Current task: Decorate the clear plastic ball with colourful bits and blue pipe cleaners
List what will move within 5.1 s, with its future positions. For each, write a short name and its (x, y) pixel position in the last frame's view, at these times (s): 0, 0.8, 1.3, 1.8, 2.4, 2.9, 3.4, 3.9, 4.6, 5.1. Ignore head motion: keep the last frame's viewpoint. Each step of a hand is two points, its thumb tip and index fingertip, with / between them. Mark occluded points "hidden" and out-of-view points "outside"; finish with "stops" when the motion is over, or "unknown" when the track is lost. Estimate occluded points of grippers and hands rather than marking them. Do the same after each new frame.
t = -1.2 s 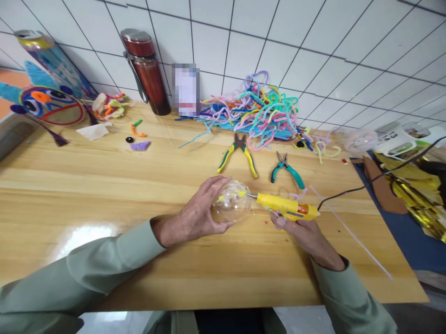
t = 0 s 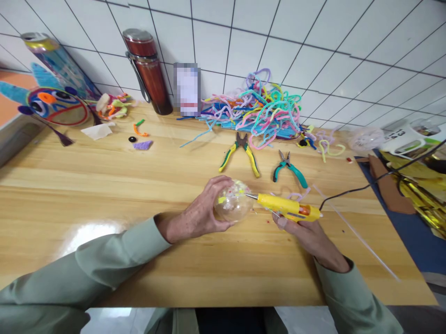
yellow hot glue gun: (288, 207) (285, 206) (279, 209) stops
right hand: (274, 218)/(274, 220) (272, 217)/(269, 219) (268, 220)/(264, 220) (270, 219)/(267, 220) (271, 220)/(266, 221) (270, 219)/(264, 218) (270, 218)/(265, 218) (269, 218)/(265, 219) (271, 217)/(269, 218) (269, 216)/(265, 216)

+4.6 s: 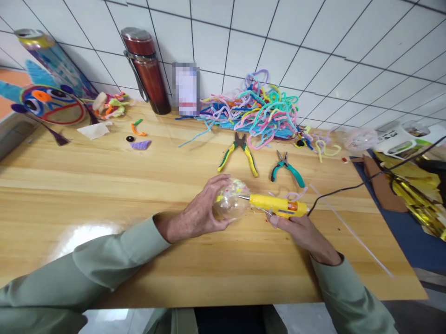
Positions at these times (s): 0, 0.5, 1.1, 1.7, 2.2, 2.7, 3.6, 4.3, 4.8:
clear plastic ball: (231, 199) (231, 199) (224, 180) (206, 180) (208, 197) (203, 184) (205, 185) (206, 187) (209, 189)
yellow hot glue gun: (278, 205) (279, 205) (297, 198) (308, 187) (338, 186) (335, 192) stops
left hand: (235, 218)/(234, 181) (232, 218)/(236, 181) (226, 207)/(210, 161) (215, 202)/(196, 159) (213, 216)/(200, 174) (213, 202)/(192, 165) (215, 206)/(196, 167) (215, 206)/(198, 166) (217, 208)/(201, 169)
right hand: (269, 216)/(267, 217) (267, 215)/(264, 215) (284, 206)/(284, 215) (296, 195)/(293, 191) (332, 194)/(332, 191) (247, 218)/(236, 212) (230, 212)/(223, 207) (232, 210)/(227, 208) (232, 207)/(231, 211)

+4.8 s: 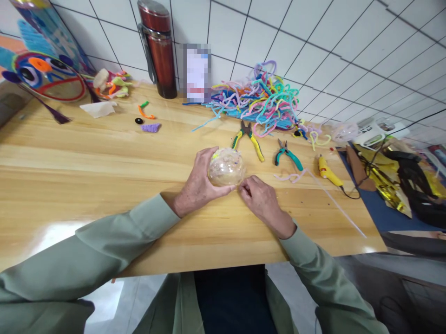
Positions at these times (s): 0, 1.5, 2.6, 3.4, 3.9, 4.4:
clear plastic ball: (226, 168) (235, 188) (248, 181) stops
yellow hot glue gun: (328, 172) (328, 172) (302, 180) (292, 177) (290, 184) (289, 187)
left hand: (233, 186)/(220, 149) (233, 201)/(240, 168) (246, 198)/(252, 163) stops
right hand: (242, 188)/(241, 191) (336, 173)/(331, 170) (295, 191)/(289, 190) (285, 187)/(280, 187) (281, 191)/(279, 186) (279, 192)/(278, 184)

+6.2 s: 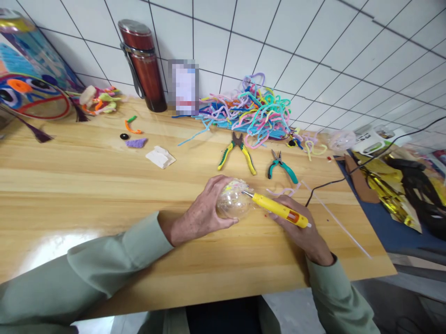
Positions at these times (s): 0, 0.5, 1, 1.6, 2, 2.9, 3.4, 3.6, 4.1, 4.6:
yellow hot glue gun: (279, 210) (280, 210) (280, 208) (277, 207) (278, 211) (277, 215) (314, 181) (323, 173) (322, 185) (322, 185)
left hand: (235, 218)/(236, 180) (235, 217)/(236, 180) (235, 218)/(237, 180) (235, 218)/(237, 181) (235, 218)/(237, 181) (233, 219)/(238, 183) (232, 216)/(236, 184) (232, 215)/(237, 184) (230, 213)/(242, 192) (228, 211)/(241, 190)

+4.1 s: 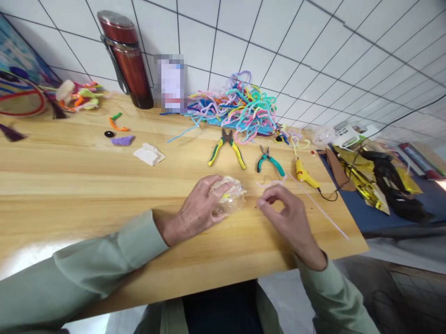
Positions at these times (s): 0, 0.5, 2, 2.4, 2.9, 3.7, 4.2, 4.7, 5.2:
left hand: (223, 206)/(233, 184) (221, 204)/(231, 183) (222, 204)/(231, 183) (230, 212)/(225, 177) (234, 231)/(227, 176) (233, 215)/(227, 182) stops
right hand: (266, 195)/(267, 201) (243, 205)/(243, 208) (244, 201)/(245, 201) (244, 203)/(251, 179) (229, 218)/(240, 179) (235, 211)/(235, 183) stops

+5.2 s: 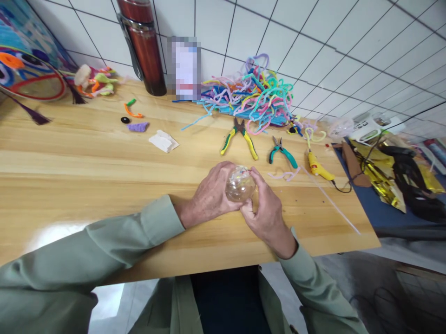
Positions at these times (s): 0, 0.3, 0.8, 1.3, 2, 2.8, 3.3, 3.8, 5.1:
right hand: (246, 201)/(249, 170) (248, 200)/(249, 169) (254, 195)/(250, 170) (257, 195)/(254, 198) (247, 199)/(251, 191) (247, 199)/(254, 181) stops

